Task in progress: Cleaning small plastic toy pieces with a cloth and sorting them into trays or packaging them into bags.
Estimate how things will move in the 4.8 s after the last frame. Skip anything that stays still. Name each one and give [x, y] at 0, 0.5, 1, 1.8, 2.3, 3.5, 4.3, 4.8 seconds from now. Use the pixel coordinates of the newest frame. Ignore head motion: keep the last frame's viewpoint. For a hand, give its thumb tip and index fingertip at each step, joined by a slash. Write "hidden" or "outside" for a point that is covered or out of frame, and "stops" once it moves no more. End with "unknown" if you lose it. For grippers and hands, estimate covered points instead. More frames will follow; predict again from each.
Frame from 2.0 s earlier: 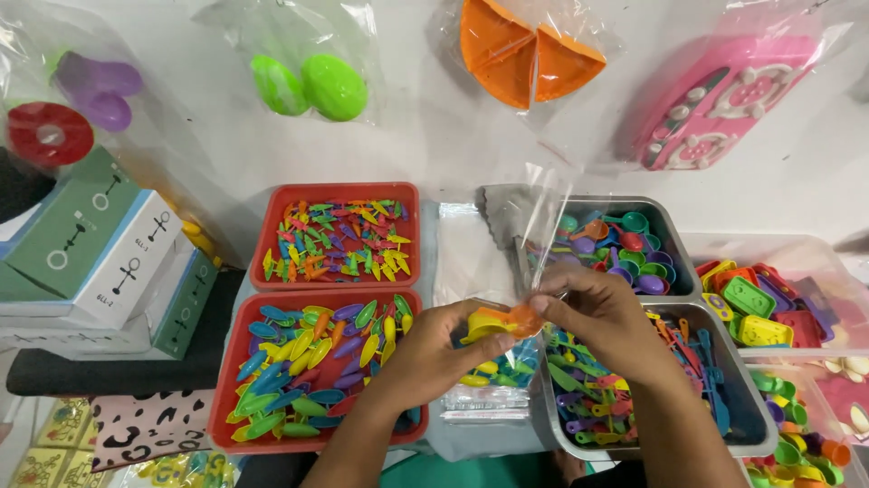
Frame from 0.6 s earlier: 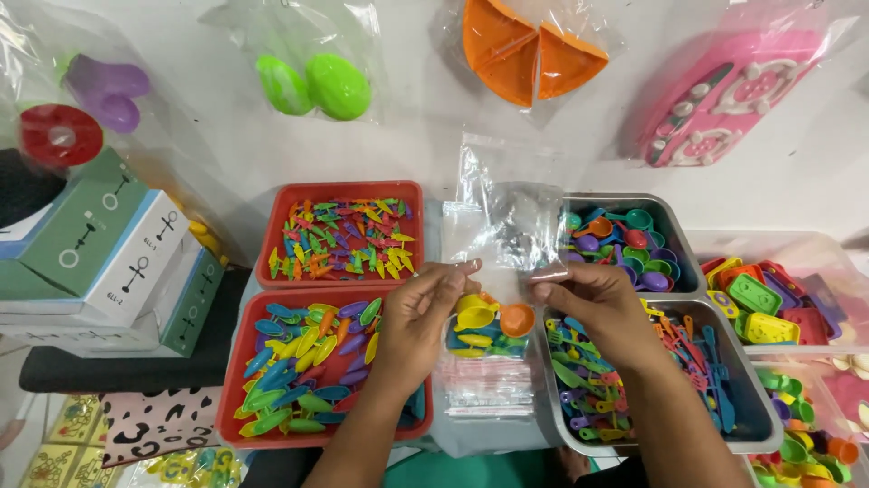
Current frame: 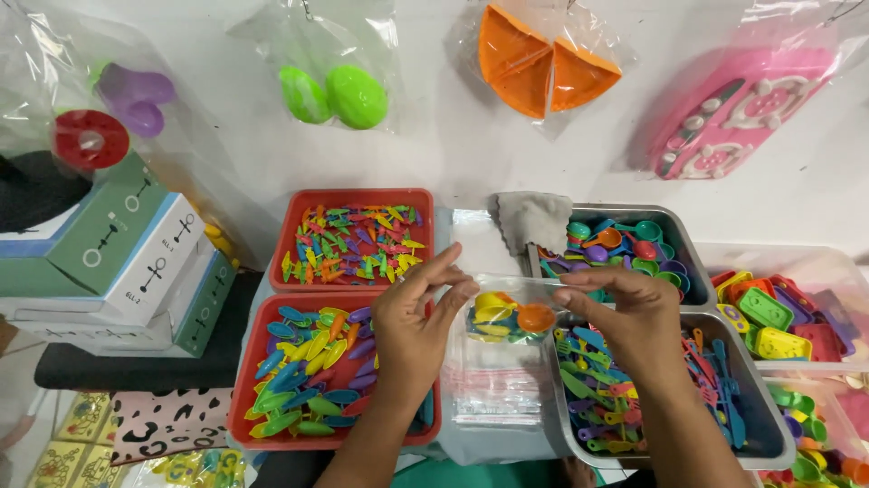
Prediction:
clear bag of colorful toy kitchen pieces: [508, 314] [538, 335] [542, 309] [524, 292] [496, 318] [503, 312] [522, 285] [47, 487]
left hand: [479, 284]/[462, 245] [505, 324]/[485, 264] [534, 353]/[530, 324] [524, 347]/[518, 301] [402, 299]/[495, 262] [488, 299]/[514, 289] [534, 343]/[521, 303] outside
right hand: [555, 299]/[566, 278] [582, 310]/[587, 303] [666, 272]/[594, 252] [553, 333]/[539, 299] [525, 333]/[566, 257] [559, 329]/[611, 227] [565, 317]/[557, 283] [530, 380]/[515, 354]

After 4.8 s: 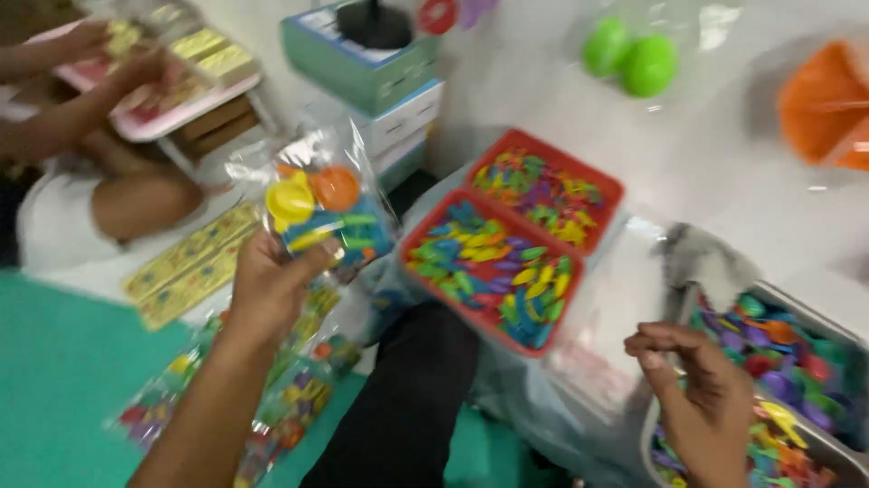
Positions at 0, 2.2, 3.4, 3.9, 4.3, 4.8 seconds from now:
clear bag of colorful toy kitchen pieces: [316, 203] [349, 318] hidden hidden hidden hidden
purple toy stove with yellow burners: hidden hidden [562, 145] [602, 151] [733, 138] [771, 190]
left hand: [330, 257]/[317, 226] [339, 327]/[332, 339] unknown

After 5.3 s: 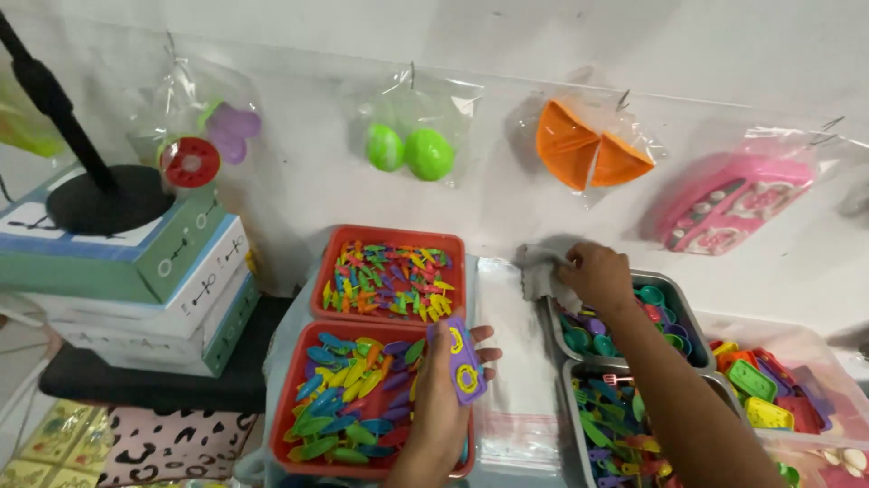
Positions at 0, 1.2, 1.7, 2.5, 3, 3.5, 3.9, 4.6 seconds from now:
purple toy stove with yellow burners: [459, 359] [492, 330] [510, 372] [459, 331] [499, 364] [512, 387] [467, 341] hidden
grey cleaning cloth: [546, 275] [480, 359] [502, 349] [463, 376] [519, 353] [496, 354] [470, 359] [496, 343]
left hand: [439, 327]/[462, 309] [463, 322]/[511, 296] [489, 332]/[522, 306] [421, 316]/[465, 283] [474, 331]/[514, 299] [513, 360]/[520, 378] [437, 309]/[477, 286] [495, 358]/[529, 351]
right hand: [561, 269]/[574, 261] [509, 399]/[500, 365] [529, 382]/[522, 347] [489, 413]/[482, 388] [520, 381]/[519, 347] [524, 390]/[517, 351] [505, 407]/[491, 365] [508, 401]/[507, 360]

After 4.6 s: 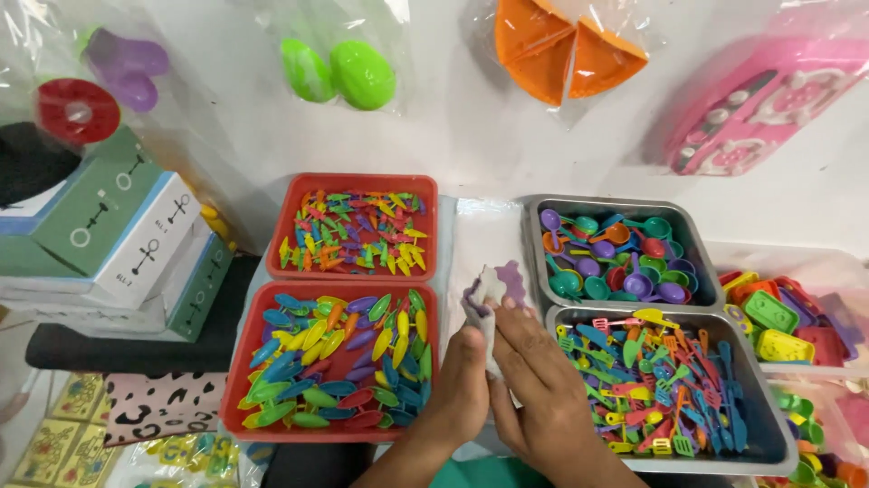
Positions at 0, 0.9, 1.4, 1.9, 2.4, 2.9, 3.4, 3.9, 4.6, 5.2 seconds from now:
purple toy stove with yellow burners: hidden hidden [486, 375] [456, 320] [417, 310] [424, 314] [491, 365] [473, 354] [475, 348] [477, 341]
grey cleaning cloth: [493, 300] [488, 300] [484, 310] [478, 317] [454, 346] [470, 340] [513, 304] [485, 296] [479, 317] [505, 306]
left hand: [471, 332]/[517, 315] [474, 318]/[518, 316] [463, 317]/[504, 320] [420, 303]/[473, 257] [362, 291]/[436, 248] [369, 291]/[441, 257] [470, 323]/[501, 321] [451, 309]/[472, 307] [431, 324]/[497, 289] [470, 306]/[492, 266]
right hand: [491, 379]/[486, 332] [494, 372]/[493, 321] [502, 365]/[492, 319] [488, 380]/[479, 338] [470, 407]/[458, 371] [486, 398]/[472, 355] [509, 367]/[509, 318] [504, 369]/[492, 317] [482, 392]/[475, 348] [503, 365]/[493, 335]

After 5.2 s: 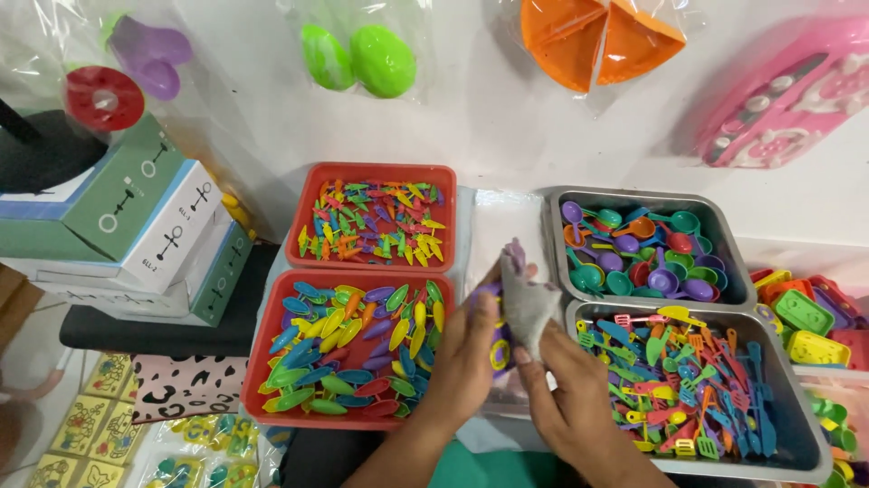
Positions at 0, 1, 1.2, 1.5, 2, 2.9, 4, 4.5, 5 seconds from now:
purple toy stove with yellow burners: [497, 336] [476, 329] [445, 287] [454, 297] [469, 312] [482, 325] [455, 291] [481, 316] [501, 331]
grey cleaning cloth: [525, 301] [496, 307] [466, 342] [495, 325] [500, 305] [513, 298] [475, 334] [504, 308] [553, 308]
left hand: [491, 300]/[513, 260] [454, 281]/[484, 247] [409, 266]/[456, 232] [441, 296]/[529, 276] [435, 273]/[479, 260] [448, 284]/[488, 251] [405, 281]/[474, 242] [457, 294]/[514, 297] [493, 290]/[497, 254]
right hand: [522, 361]/[513, 330] [503, 374]/[494, 324] [492, 412]/[471, 354] [492, 388]/[486, 343] [512, 368]/[498, 313] [514, 363]/[506, 328] [485, 405]/[474, 370] [507, 378]/[503, 313] [558, 351]/[546, 324]

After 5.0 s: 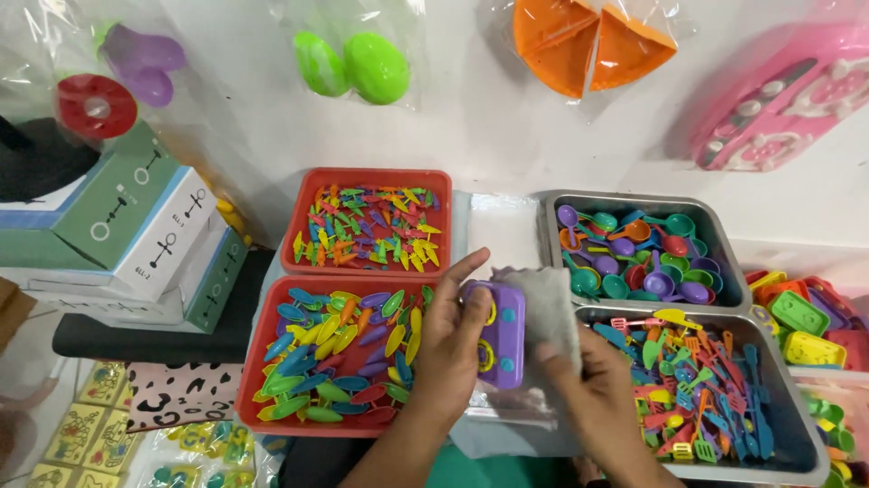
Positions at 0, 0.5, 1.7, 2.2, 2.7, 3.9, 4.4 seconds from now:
purple toy stove with yellow burners: [494, 333] [491, 311] [530, 335] [518, 333] [524, 317] [504, 327] [504, 324]
grey cleaning cloth: [546, 312] [567, 334] [551, 325] [544, 330] [540, 331] [548, 334] [524, 343]
left hand: [486, 294]/[490, 258] [456, 287]/[497, 251] [511, 310]/[550, 278] [498, 306]/[534, 275] [509, 313]/[541, 276] [481, 305]/[523, 277] [475, 304]/[515, 274]
right hand: [551, 354]/[539, 327] [583, 345]/[579, 300] [542, 359]/[542, 325] [554, 352]/[547, 314] [534, 354]/[532, 321] [544, 360]/[535, 322] [522, 370]/[514, 335]

